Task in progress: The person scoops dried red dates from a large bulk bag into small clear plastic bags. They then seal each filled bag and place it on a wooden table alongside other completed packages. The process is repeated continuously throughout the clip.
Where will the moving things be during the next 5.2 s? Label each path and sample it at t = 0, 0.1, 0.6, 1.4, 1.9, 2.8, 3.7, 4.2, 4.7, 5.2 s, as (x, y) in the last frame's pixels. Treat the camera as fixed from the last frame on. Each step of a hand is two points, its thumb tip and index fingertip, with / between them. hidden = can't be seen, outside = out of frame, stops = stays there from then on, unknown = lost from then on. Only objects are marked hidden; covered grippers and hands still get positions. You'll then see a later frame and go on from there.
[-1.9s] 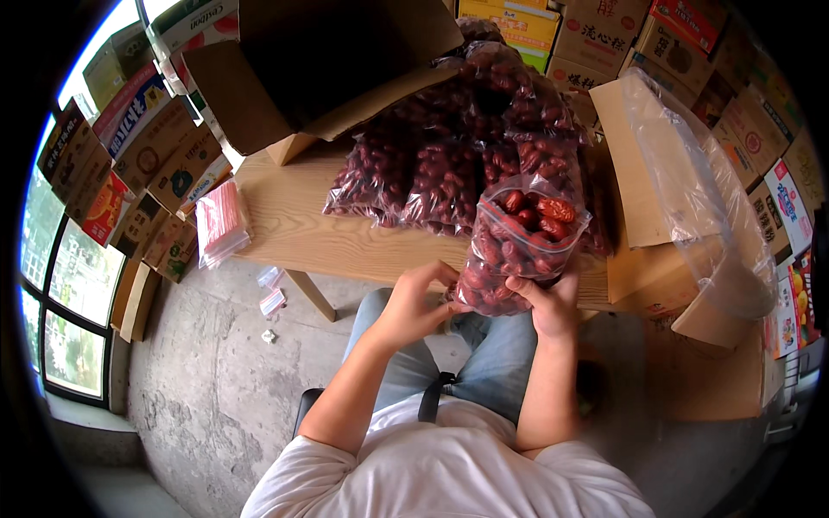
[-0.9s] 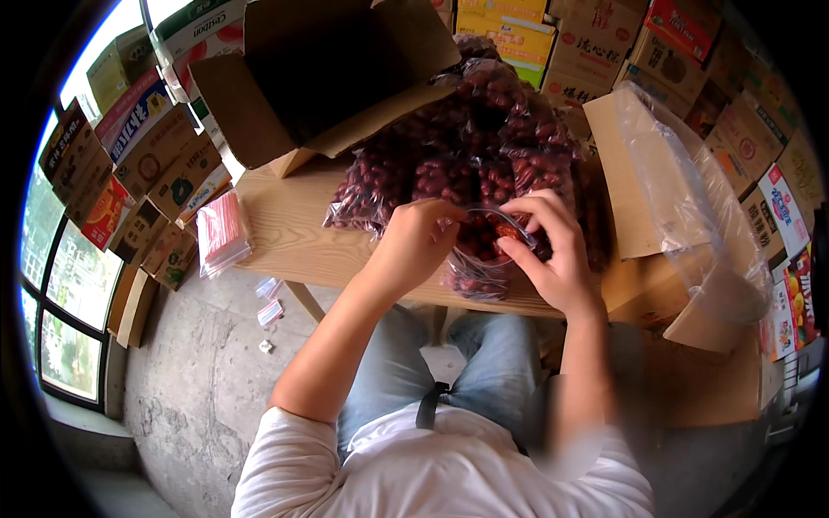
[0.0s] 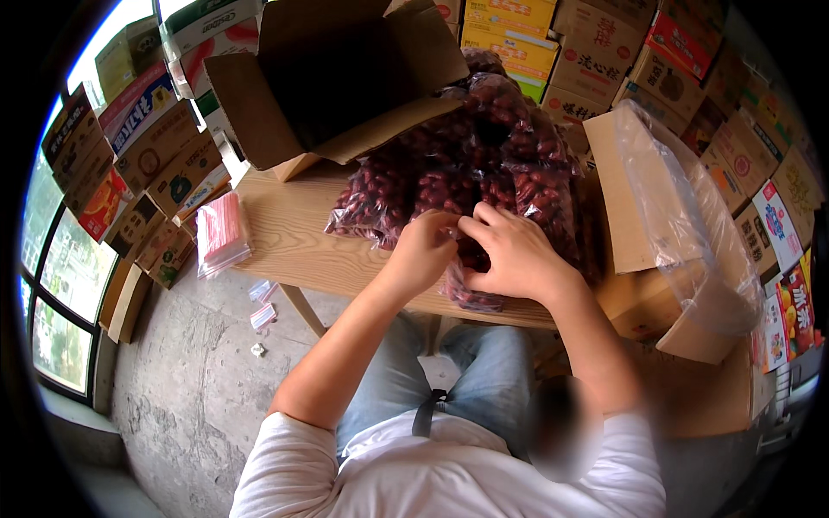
left hand: (447, 242)/(459, 221) (449, 242)/(461, 220) (448, 239)/(464, 218) (452, 234)/(466, 216) (452, 235)/(468, 221) (457, 240)/(477, 224) (453, 242)/(471, 223) stops
right hand: (467, 269)/(469, 232) (465, 266)/(467, 230) (466, 260)/(467, 237) (478, 234)/(483, 228) (656, 151)/(653, 157) (483, 265)/(477, 242) (470, 269)/(460, 235) (478, 262)/(472, 236) (696, 142)/(694, 137) (658, 191)/(661, 170)

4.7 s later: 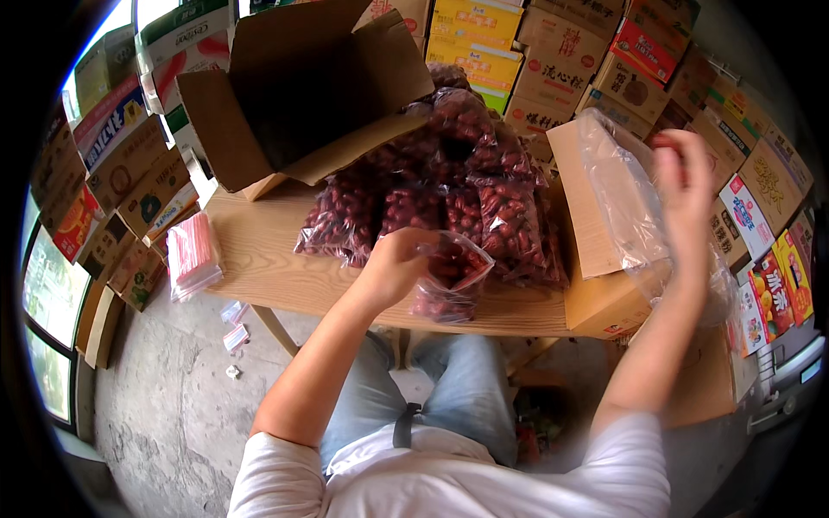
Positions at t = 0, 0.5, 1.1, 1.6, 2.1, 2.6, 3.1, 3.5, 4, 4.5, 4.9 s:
clear zip bag of red dates: (449, 275) (454, 275) (455, 274) (452, 273) (455, 270) (452, 275) (444, 278) (443, 280) (440, 272) (433, 277) (433, 279)
left hand: (422, 257)/(438, 241) (423, 256)/(441, 239) (426, 257)/(442, 238) (430, 249)/(439, 234) (447, 306)/(433, 234) (447, 295)/(445, 249) (441, 289)/(440, 242) (434, 277)/(436, 235) (406, 260)/(405, 256) (415, 265)/(415, 254) (420, 261)/(421, 253)
right hand: (663, 151)/(661, 146) (626, 200)/(629, 179) (543, 223)/(548, 195) (563, 253)/(573, 203) (443, 300)/(466, 253) (451, 301)/(464, 250) (450, 284)/(459, 249) (473, 270)/(476, 256) (486, 252)/(488, 248) (474, 257)/(478, 253) (476, 258)/(482, 251)

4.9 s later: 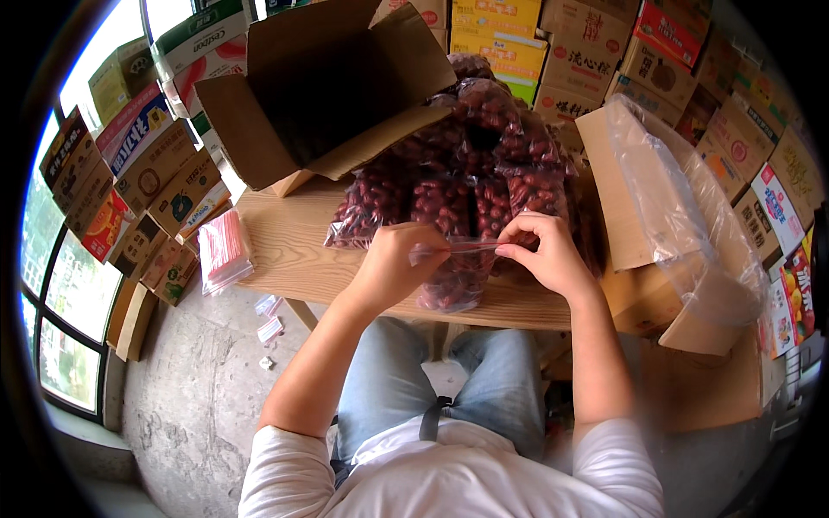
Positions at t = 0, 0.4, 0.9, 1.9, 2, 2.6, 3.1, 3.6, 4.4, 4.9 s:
left hand: (443, 254)/(443, 246) (442, 252)/(442, 244) (443, 255)/(445, 246) (443, 256)/(444, 248) (442, 256)/(444, 248) (422, 257)/(420, 246) (405, 260)/(401, 255) (411, 261)/(409, 255) (428, 261)/(428, 255) (436, 260)/(436, 253)
right hand: (500, 250)/(506, 243) (502, 246)/(508, 240) (501, 250)/(507, 244) (470, 254)/(476, 247) (470, 254)/(475, 246) (463, 255)/(470, 249) (463, 254)/(470, 251) (463, 256)/(469, 253) (461, 260)/(468, 255) (471, 262)/(475, 253)

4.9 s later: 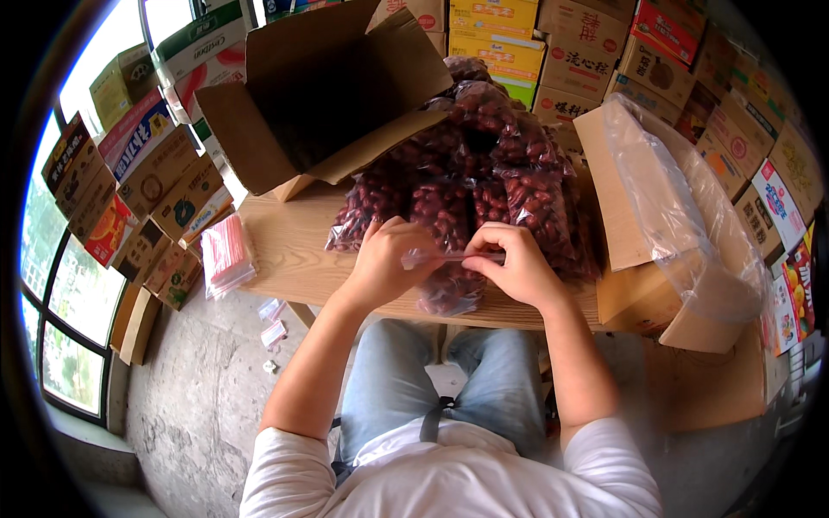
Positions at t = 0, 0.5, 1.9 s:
clear zip bag of red dates: (451, 280) (451, 281) (454, 214)
left hand: (434, 262)/(434, 255) (451, 261)/(448, 255) (392, 254)/(393, 242)
right hand: (469, 264)/(472, 254) (479, 258)/(485, 250) (465, 229)/(487, 171)

